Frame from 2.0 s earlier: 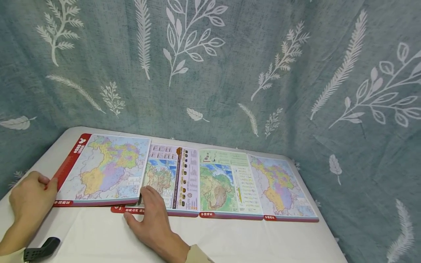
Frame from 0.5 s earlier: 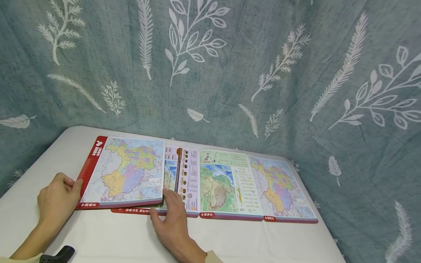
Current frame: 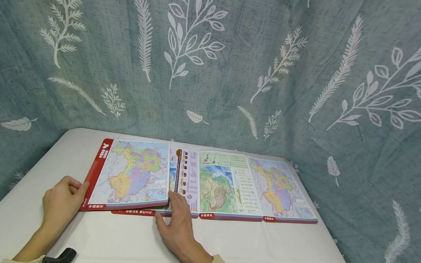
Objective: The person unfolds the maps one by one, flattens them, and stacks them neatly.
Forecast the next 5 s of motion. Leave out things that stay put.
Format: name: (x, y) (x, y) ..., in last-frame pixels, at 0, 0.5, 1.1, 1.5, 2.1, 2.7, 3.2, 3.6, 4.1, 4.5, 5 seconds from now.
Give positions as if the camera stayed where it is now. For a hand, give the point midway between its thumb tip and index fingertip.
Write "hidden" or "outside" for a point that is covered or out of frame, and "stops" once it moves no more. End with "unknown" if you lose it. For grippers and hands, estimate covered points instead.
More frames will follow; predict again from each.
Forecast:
tri-fold map with red border: (130, 174) (136, 174) (140, 175) (141, 176) (146, 176) (150, 176) (153, 176) (154, 176) (157, 175) (159, 176) (161, 176)
left hand: (93, 184) (100, 187) (104, 188) (107, 189) (112, 190) (118, 191) (122, 192) (124, 192) (127, 194) (129, 195) (132, 195)
right hand: (169, 199) (175, 200) (178, 201) (181, 200) (185, 201) (189, 201) (191, 201) (193, 201) (196, 201) (198, 201) (201, 201)

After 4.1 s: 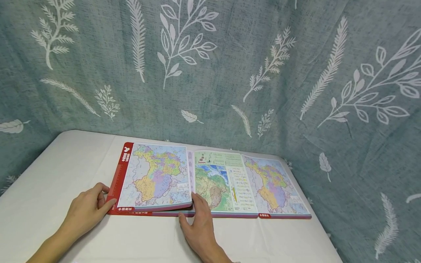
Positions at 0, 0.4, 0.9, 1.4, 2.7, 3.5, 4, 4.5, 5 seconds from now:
tri-fold map with red border: (153, 175) (154, 175) (156, 176) (158, 175) (160, 174) (169, 173) (177, 172) (181, 171) (187, 170)
right hand: (192, 200) (194, 200) (196, 200) (197, 198) (203, 195) (221, 192) (230, 192) (234, 192) (240, 192)

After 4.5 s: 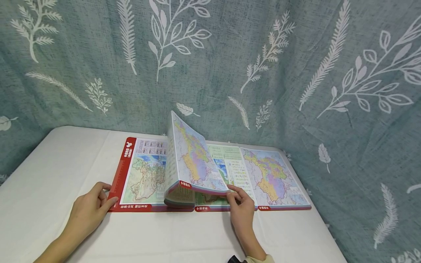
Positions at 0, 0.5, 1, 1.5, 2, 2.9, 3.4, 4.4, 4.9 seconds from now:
tri-fold map with red border: (178, 167) (184, 165) (191, 164) (197, 164) (200, 164) (205, 165) (207, 166) (210, 168) (211, 169)
right hand: (232, 187) (238, 186) (244, 186) (251, 186) (256, 186) (269, 187) (277, 188) (290, 190) (297, 192)

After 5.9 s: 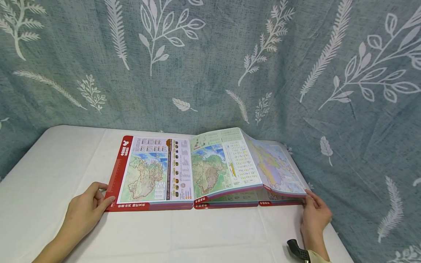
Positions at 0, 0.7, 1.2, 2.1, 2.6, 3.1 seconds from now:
right hand: (310, 192) (317, 193) stops

